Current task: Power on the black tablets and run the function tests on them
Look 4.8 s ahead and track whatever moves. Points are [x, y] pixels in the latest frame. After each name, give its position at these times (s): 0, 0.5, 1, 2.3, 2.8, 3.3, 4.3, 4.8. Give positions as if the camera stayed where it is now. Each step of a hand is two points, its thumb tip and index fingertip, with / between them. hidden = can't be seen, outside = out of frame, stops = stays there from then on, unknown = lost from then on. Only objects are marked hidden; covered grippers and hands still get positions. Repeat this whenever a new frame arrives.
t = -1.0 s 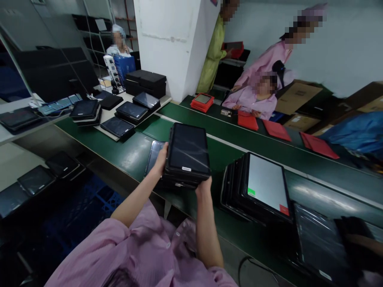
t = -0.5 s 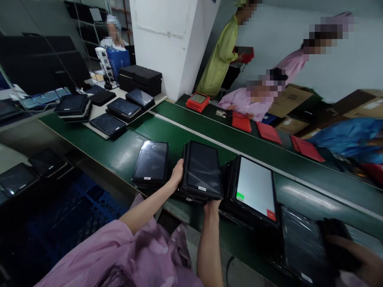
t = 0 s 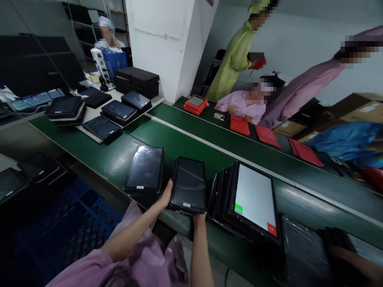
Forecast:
short stack of black tablets: [190, 185] [189, 185] [188, 184] [182, 181] [181, 181] [181, 181] [184, 183] [185, 183]
tall stack of tablets with white test screen: [249, 201] [249, 201] [249, 201] [249, 201] [249, 201] [252, 200] [274, 211] [274, 211]
left hand: [172, 180]/[176, 179] [131, 157]/[128, 156] [145, 153]/[145, 150] [167, 153]/[169, 152] [166, 148]/[168, 146] [165, 148]/[165, 148] [134, 164]/[134, 162] [134, 152]/[134, 151]
right hand: [202, 199]/[196, 195] [201, 200]/[196, 195] [200, 199]/[196, 195] [195, 174]/[203, 167] [203, 180]/[204, 176] [204, 182]/[214, 180] [194, 184]/[203, 176] [210, 193]/[220, 186]

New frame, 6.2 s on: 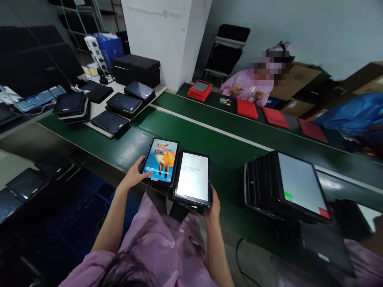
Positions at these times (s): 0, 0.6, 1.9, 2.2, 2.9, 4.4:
short stack of black tablets: [193, 178] [193, 179] [194, 168] stops
left hand: [150, 168]/[145, 155] [146, 171]/[145, 162] [151, 177]/[145, 160] [144, 164]/[145, 161] [150, 174]/[144, 160] [181, 145]/[178, 143]
right hand: [213, 189]/[209, 184] [188, 204]/[197, 192] [189, 193]/[196, 189] stops

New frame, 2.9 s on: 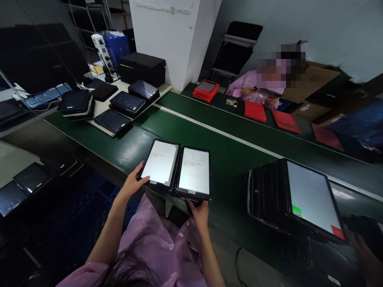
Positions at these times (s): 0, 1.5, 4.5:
short stack of black tablets: [194, 171] [196, 171] [200, 178]
black tablet with fox wallpaper: [160, 163] [164, 164] [128, 97]
left hand: [149, 176]/[144, 161] [183, 147]/[179, 145] [146, 141]/[146, 140]

